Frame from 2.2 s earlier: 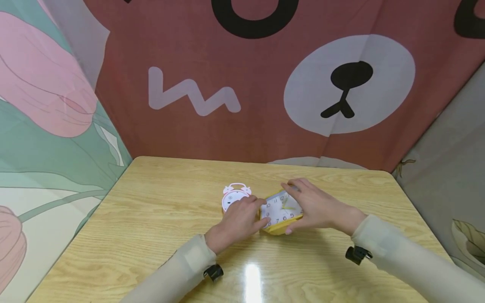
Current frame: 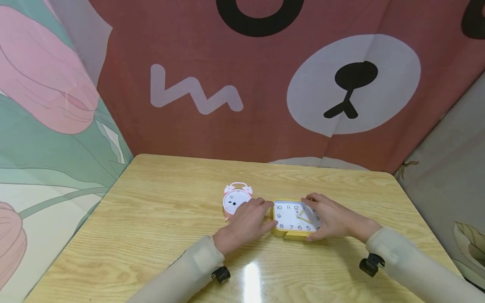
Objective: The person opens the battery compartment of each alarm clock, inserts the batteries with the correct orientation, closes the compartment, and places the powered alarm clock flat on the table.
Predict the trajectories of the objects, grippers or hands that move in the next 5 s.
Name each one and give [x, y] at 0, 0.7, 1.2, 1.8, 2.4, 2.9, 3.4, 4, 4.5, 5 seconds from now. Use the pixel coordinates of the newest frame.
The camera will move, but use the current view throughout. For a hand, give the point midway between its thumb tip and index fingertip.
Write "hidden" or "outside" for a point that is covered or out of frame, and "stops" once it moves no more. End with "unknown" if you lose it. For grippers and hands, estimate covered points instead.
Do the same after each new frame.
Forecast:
left hand: [277, 214] [280, 214] [282, 215] [282, 216] [282, 214] [282, 213] [278, 211] [270, 206] [259, 201] [252, 201]
right hand: [305, 219] [306, 220] [309, 220] [310, 219] [310, 217] [307, 210] [301, 209] [288, 211] [279, 212] [273, 213]

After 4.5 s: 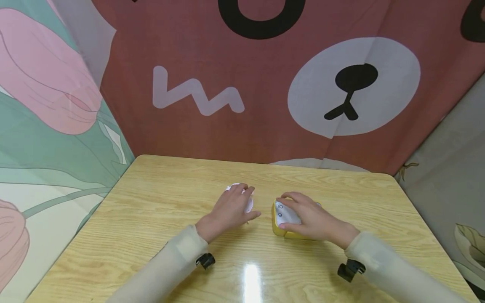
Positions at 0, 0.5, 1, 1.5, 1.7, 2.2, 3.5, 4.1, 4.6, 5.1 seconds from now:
pink round twin-bell alarm clock: [243, 200] [243, 200] [243, 200] [245, 205] [245, 206] [247, 207] [237, 208] stops
left hand: [259, 201] [252, 202] [253, 206] [253, 206] [254, 205] [253, 205] [240, 206] [240, 203] [243, 204] [248, 209]
right hand: [279, 213] [273, 214] [271, 213] [270, 214] [269, 214] [269, 212] [260, 215] [258, 216] [257, 215] [252, 215]

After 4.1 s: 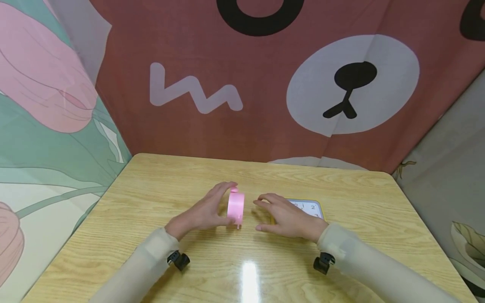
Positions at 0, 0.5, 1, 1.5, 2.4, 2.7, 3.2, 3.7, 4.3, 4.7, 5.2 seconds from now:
left hand: [238, 202] [241, 202] [246, 208] [246, 210] [248, 209] [248, 209] [241, 210] stops
right hand: [257, 215] [255, 213] [251, 214] [251, 214] [256, 212] [257, 211] [258, 210] [255, 211] [254, 213] [249, 213] [247, 214]

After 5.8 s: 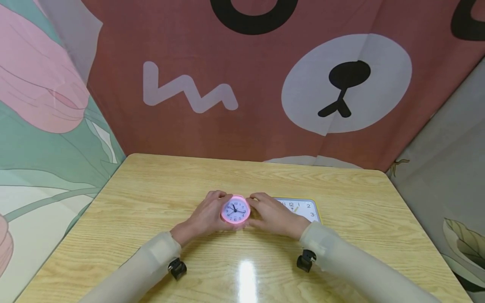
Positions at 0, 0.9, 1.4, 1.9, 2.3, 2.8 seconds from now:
pink round twin-bell alarm clock: [236, 210] [241, 211] [244, 211] stops
left hand: [240, 213] [245, 213] [248, 212] [249, 212] [251, 209] [254, 207]
right hand: [245, 213] [251, 214] [254, 213] [255, 214] [256, 210] [261, 207]

